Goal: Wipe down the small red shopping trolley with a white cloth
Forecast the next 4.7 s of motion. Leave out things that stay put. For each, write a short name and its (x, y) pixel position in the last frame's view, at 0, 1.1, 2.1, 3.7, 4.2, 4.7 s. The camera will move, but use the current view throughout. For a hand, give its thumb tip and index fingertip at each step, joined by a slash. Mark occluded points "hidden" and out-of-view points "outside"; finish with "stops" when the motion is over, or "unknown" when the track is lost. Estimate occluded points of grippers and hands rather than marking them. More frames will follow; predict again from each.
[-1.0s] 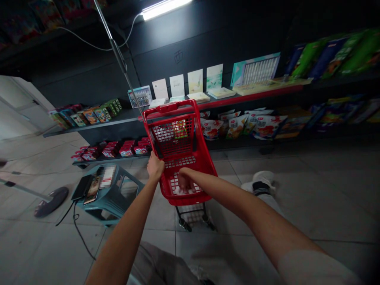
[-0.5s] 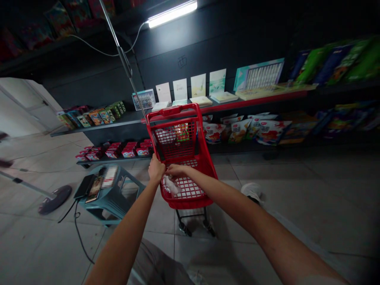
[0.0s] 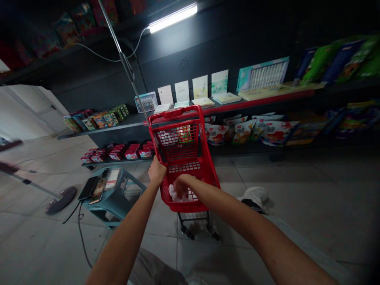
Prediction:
small red shopping trolley: (183, 163) (177, 160) (174, 163) (181, 164) (182, 159) (190, 157)
white cloth: (174, 192) (188, 186) (179, 194) (191, 153) (187, 151) (182, 164)
left hand: (163, 164)/(158, 158) (157, 163)/(154, 156) (151, 163)/(149, 157) (163, 168)/(165, 174) unknown
right hand: (162, 178)/(163, 176) (192, 187)/(191, 187) (187, 199)/(182, 198) (193, 152)/(197, 153) (189, 153)/(192, 155) (181, 166)/(187, 163)

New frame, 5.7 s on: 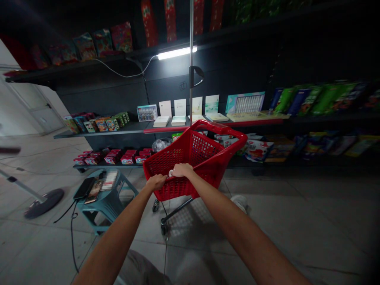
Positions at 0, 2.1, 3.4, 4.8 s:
small red shopping trolley: (189, 161) (191, 163) (199, 166) (193, 160)
white cloth: (171, 173) hidden (172, 171) (190, 179)
left hand: (164, 180)/(166, 180) (161, 175)/(163, 178) (165, 174)/(167, 178) (182, 173)/(177, 181)

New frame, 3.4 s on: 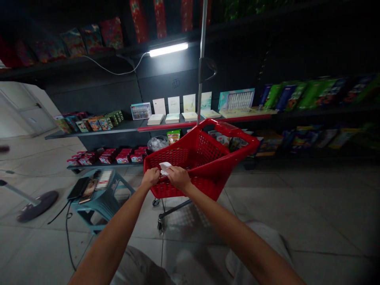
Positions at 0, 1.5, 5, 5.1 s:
small red shopping trolley: (191, 162) (185, 156) (180, 161) (179, 162)
white cloth: (165, 168) (183, 175) (204, 151) (205, 151)
left hand: (158, 171)/(160, 175) (175, 169)/(170, 177) (164, 171)/(153, 180) (164, 171)/(153, 181)
right hand: (167, 174)/(167, 174) (175, 180)/(173, 177) (201, 158)/(196, 153) (202, 156)/(197, 151)

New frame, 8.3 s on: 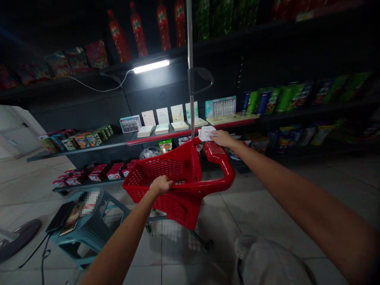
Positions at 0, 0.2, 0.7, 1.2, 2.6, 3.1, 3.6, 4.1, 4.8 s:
small red shopping trolley: (173, 179) (173, 176) (173, 174) (175, 172) (170, 171) stops
white cloth: (206, 133) (210, 137) (232, 149) (239, 153) (198, 190) (186, 196) (173, 203) (185, 184) (197, 186)
left hand: (170, 182)/(167, 189) (171, 181)/(168, 188) (170, 178)/(167, 184) (174, 173)/(171, 179) (172, 170)/(169, 175) (177, 168)/(173, 174) stops
right hand: (206, 135)/(207, 134) (215, 144)/(210, 143) (230, 164)/(228, 155) (231, 171)/(226, 159) (198, 202)/(191, 196) unknown

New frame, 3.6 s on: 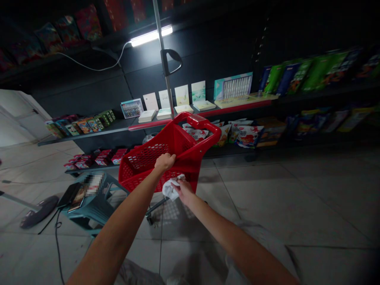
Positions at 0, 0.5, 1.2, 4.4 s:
small red shopping trolley: (166, 157) (167, 157) (168, 158) (178, 161)
white cloth: (171, 188) (182, 170) (195, 173) hidden
left hand: (174, 155)/(171, 161) (176, 155)/(173, 161) (175, 156)/(173, 162) (175, 167)/(182, 151)
right hand: (177, 174)/(179, 177) (190, 165)/(189, 164) (201, 168)/(201, 165) unknown

